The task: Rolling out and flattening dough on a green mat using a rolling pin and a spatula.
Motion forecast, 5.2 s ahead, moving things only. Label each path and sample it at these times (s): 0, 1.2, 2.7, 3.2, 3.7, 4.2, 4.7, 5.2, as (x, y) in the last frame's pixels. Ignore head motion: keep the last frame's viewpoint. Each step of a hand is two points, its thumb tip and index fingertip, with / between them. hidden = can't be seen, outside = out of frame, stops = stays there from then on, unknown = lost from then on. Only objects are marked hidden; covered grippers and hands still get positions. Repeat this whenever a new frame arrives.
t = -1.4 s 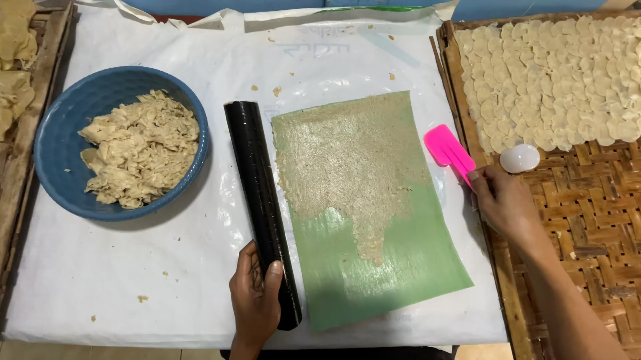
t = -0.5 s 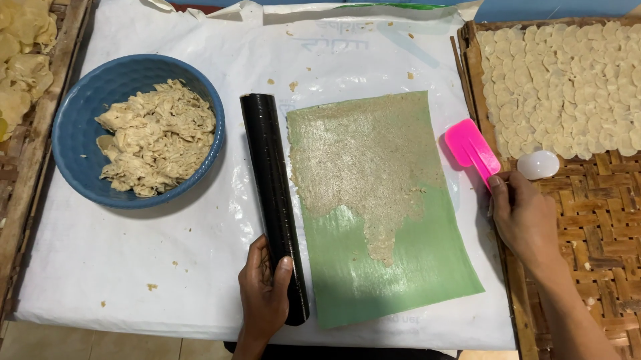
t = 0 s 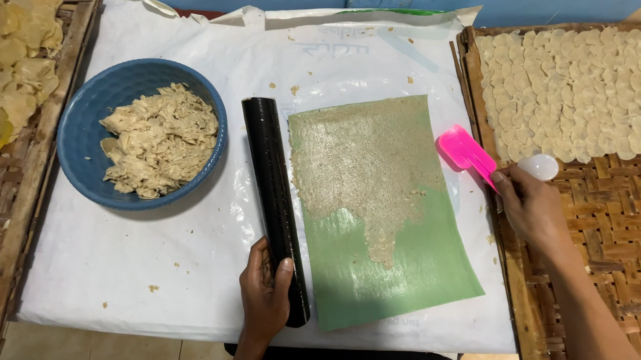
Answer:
pink spatula: (487, 170) (485, 172) (487, 173) (485, 170) (352, 166) (314, 137) (322, 162) (329, 183)
right hand: (497, 176)/(499, 183) (495, 177)/(497, 175) (498, 181)/(499, 179) (498, 180)/(498, 178) (360, 184)/(366, 173) (321, 138)/(333, 144) (328, 168)/(337, 160) (339, 201)/(344, 181)

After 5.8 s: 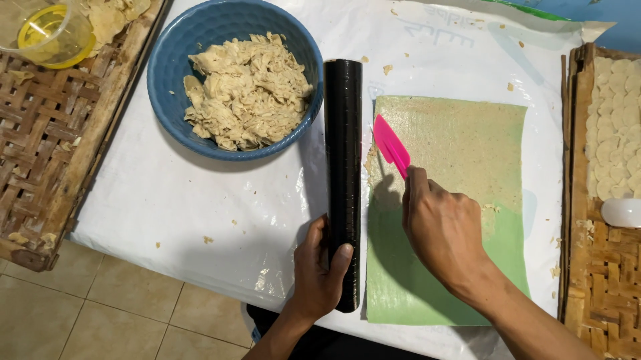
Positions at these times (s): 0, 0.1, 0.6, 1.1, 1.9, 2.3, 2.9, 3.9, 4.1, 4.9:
black rolling pin: (345, 185) (344, 184) (344, 183) (344, 183) (339, 182) (336, 179) (337, 180) (453, 201) (451, 180) (448, 233)
pink spatula: (405, 166) (404, 167) (403, 176) (401, 207) (494, 230) (514, 252) (590, 257) (598, 159) stops
left hand: (346, 246)/(341, 219) (346, 247)/(341, 218) (346, 248)/(340, 219) (346, 247)/(341, 220) (344, 248)/(339, 221) (345, 247)/(340, 222) (345, 247)/(342, 219) (419, 207)/(449, 180) (463, 175)/(436, 131) (430, 253)/(442, 215)
right hand: (414, 183)/(420, 182) (415, 184)/(421, 183) (413, 191)/(421, 187) (414, 233)/(418, 209) (496, 261)/(510, 251) (524, 289)/(529, 260) (601, 292)/(617, 273) (513, 190)/(516, 159) (515, 147)/(520, 114) (483, 295)/(505, 234)

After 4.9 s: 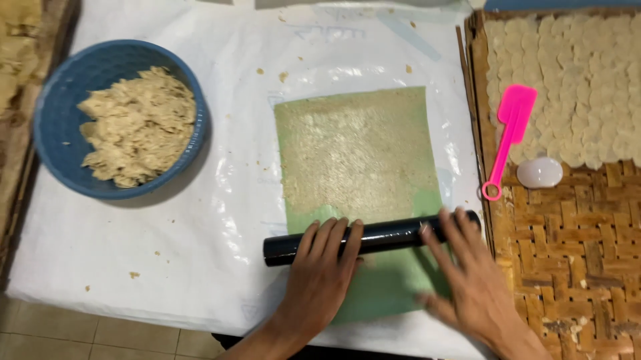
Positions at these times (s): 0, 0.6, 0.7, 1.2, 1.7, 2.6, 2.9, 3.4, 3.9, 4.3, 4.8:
black rolling pin: (372, 237) (327, 152) (321, 152) (336, 143) (327, 148) (332, 146) (324, 152) (301, 121) (309, 130) (312, 132) (313, 137)
green mat with flattened dough: (363, 200) (360, 171) (355, 170) stops
small lump of dough: hidden hidden hidden hidden (79, 114) (153, 147) (129, 131) (402, 187) (410, 191) (406, 196) (382, 232)
left hand: (359, 259)/(359, 221) (295, 162)/(309, 137) (293, 159)/(307, 139) (318, 160)/(312, 152) (317, 159)/(311, 138) (316, 146)/(304, 133) (316, 152)/(301, 138) (301, 149)/(276, 116) (305, 153)/(285, 124) (307, 154)/(288, 125) (311, 158)/(293, 129)
right hand: (414, 294)/(423, 229) (371, 289)/(367, 269) (360, 299)/(363, 265) (215, 121)/(219, 107) (201, 102)/(200, 88) (222, 125)/(220, 114) (209, 102)/(201, 79) (424, 153)/(430, 131) (418, 172)/(412, 158) (411, 193)/(403, 170) (418, 193)/(418, 188)

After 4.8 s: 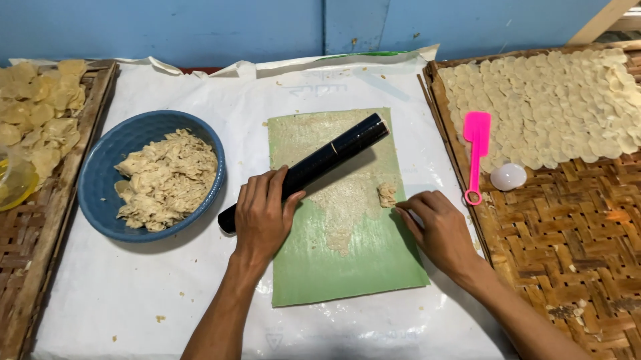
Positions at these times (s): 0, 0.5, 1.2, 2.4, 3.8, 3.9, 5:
black rolling pin: (303, 172) (306, 173) (352, 208) (349, 190) (350, 224) (350, 226) (346, 199)
green mat with flattened dough: (339, 202) (341, 202) (318, 221) stops
left hand: (304, 190)/(286, 167) (304, 193)/(285, 169) (345, 224)/(340, 191) (349, 169)/(331, 146) (355, 240)/(337, 198) (355, 248)/(337, 202) (356, 185)/(331, 154)
right hand: (400, 211)/(400, 207) (379, 317)/(375, 275) (396, 260)/(382, 234) (383, 141)/(386, 117) (381, 201)/(388, 171) (382, 207)/(386, 175) (372, 167)/(380, 142)

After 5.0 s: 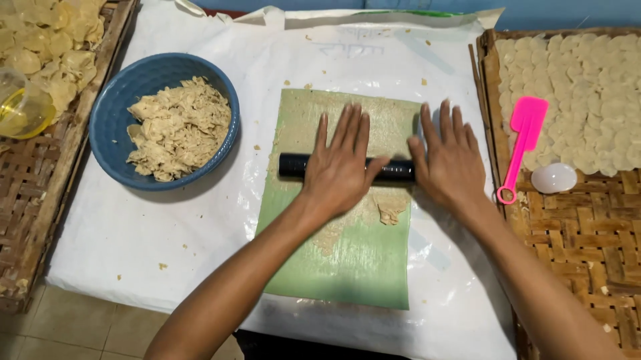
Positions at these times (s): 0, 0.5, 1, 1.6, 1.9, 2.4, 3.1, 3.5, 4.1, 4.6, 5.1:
black rolling pin: (376, 169) (374, 188) (381, 189) (392, 163) (389, 187) (373, 160) (383, 183) (385, 186) (381, 203) (385, 211) (388, 239)
left hand: (390, 155)/(366, 117) (362, 199)/(377, 168) (392, 188)/(379, 149) (408, 138)/(388, 102) (398, 194)/(377, 149) (361, 170)/(365, 139) (378, 217)/(364, 170) (358, 197)/(367, 167) (373, 210)/(354, 168) (356, 207)/(374, 189) (363, 275)/(366, 236)
right hand: (410, 137)/(423, 109) (424, 186)/(440, 149) (426, 168)/(445, 136) (434, 126)/(457, 98) (423, 185)/(445, 139) (408, 122)/(425, 95) (415, 184)/(423, 142) (430, 152)/(437, 119) (409, 179)/(429, 139) (424, 196)/(441, 157) (408, 264)/(435, 216)

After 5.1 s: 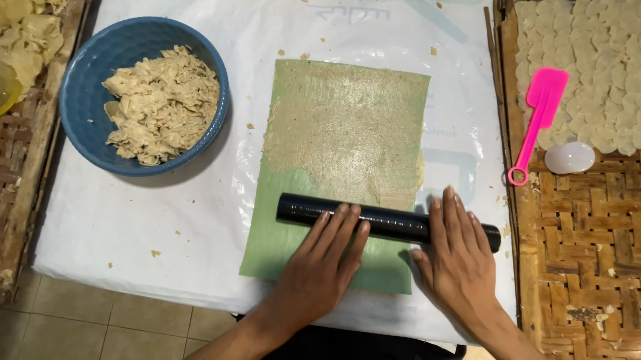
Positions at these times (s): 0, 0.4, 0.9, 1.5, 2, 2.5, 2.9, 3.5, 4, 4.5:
black rolling pin: (388, 223) (384, 250) (366, 161) (389, 180) (390, 204) (386, 243) (394, 192) (393, 220) (389, 266) (385, 153)
left hand: (361, 262)/(365, 221) (361, 261)/(367, 225) (348, 183)/(341, 148) (381, 158)/(371, 115) (377, 218)/(363, 164) (355, 247)/(364, 217) (390, 187)/(375, 143) (376, 253)/(366, 204) (363, 276)/(365, 239) (363, 173)/(353, 144)
right hand: (408, 248)/(438, 198) (400, 309)/(378, 283) (383, 294)/(369, 268) (428, 143)/(438, 111) (418, 221)/(444, 171) (431, 276)/(446, 234) (430, 159)/(452, 128) (420, 233)/(446, 189) (429, 290)/(435, 256) (385, 100)/(403, 85)

